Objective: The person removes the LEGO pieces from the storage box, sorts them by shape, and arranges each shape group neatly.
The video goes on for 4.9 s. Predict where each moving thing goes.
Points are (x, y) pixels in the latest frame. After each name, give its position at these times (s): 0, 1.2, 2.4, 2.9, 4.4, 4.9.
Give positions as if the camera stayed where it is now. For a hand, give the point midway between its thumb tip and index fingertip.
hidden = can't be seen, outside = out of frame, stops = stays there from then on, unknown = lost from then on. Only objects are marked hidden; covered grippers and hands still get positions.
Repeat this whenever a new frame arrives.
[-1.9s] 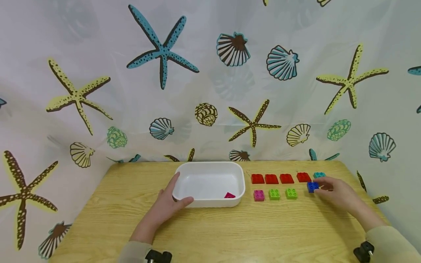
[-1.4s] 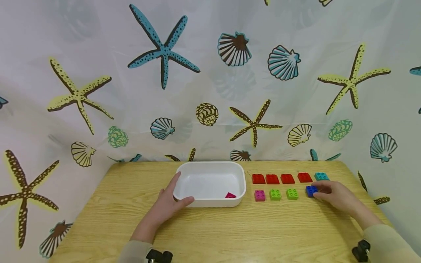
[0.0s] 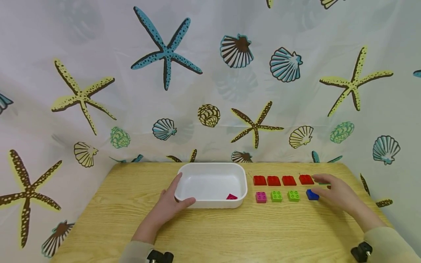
right hand: (290, 178) (238, 166) (215, 181) (214, 185) (210, 185) (211, 189)

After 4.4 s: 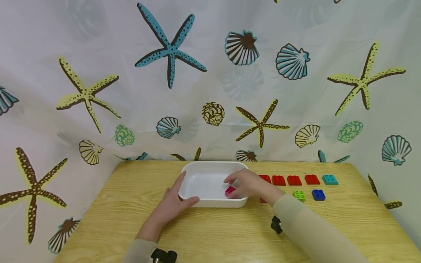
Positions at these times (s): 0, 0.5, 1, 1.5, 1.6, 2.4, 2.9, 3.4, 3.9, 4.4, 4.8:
pink square LEGO brick: (230, 191) (230, 191) (229, 187) (232, 180) (233, 178) (243, 172) (251, 172) (271, 171) (298, 171) (325, 176) (335, 182)
right hand: (214, 184) (215, 188) (214, 183) (216, 174) (217, 171) (227, 166) (235, 166) (253, 165) (276, 166) (299, 171) (310, 177)

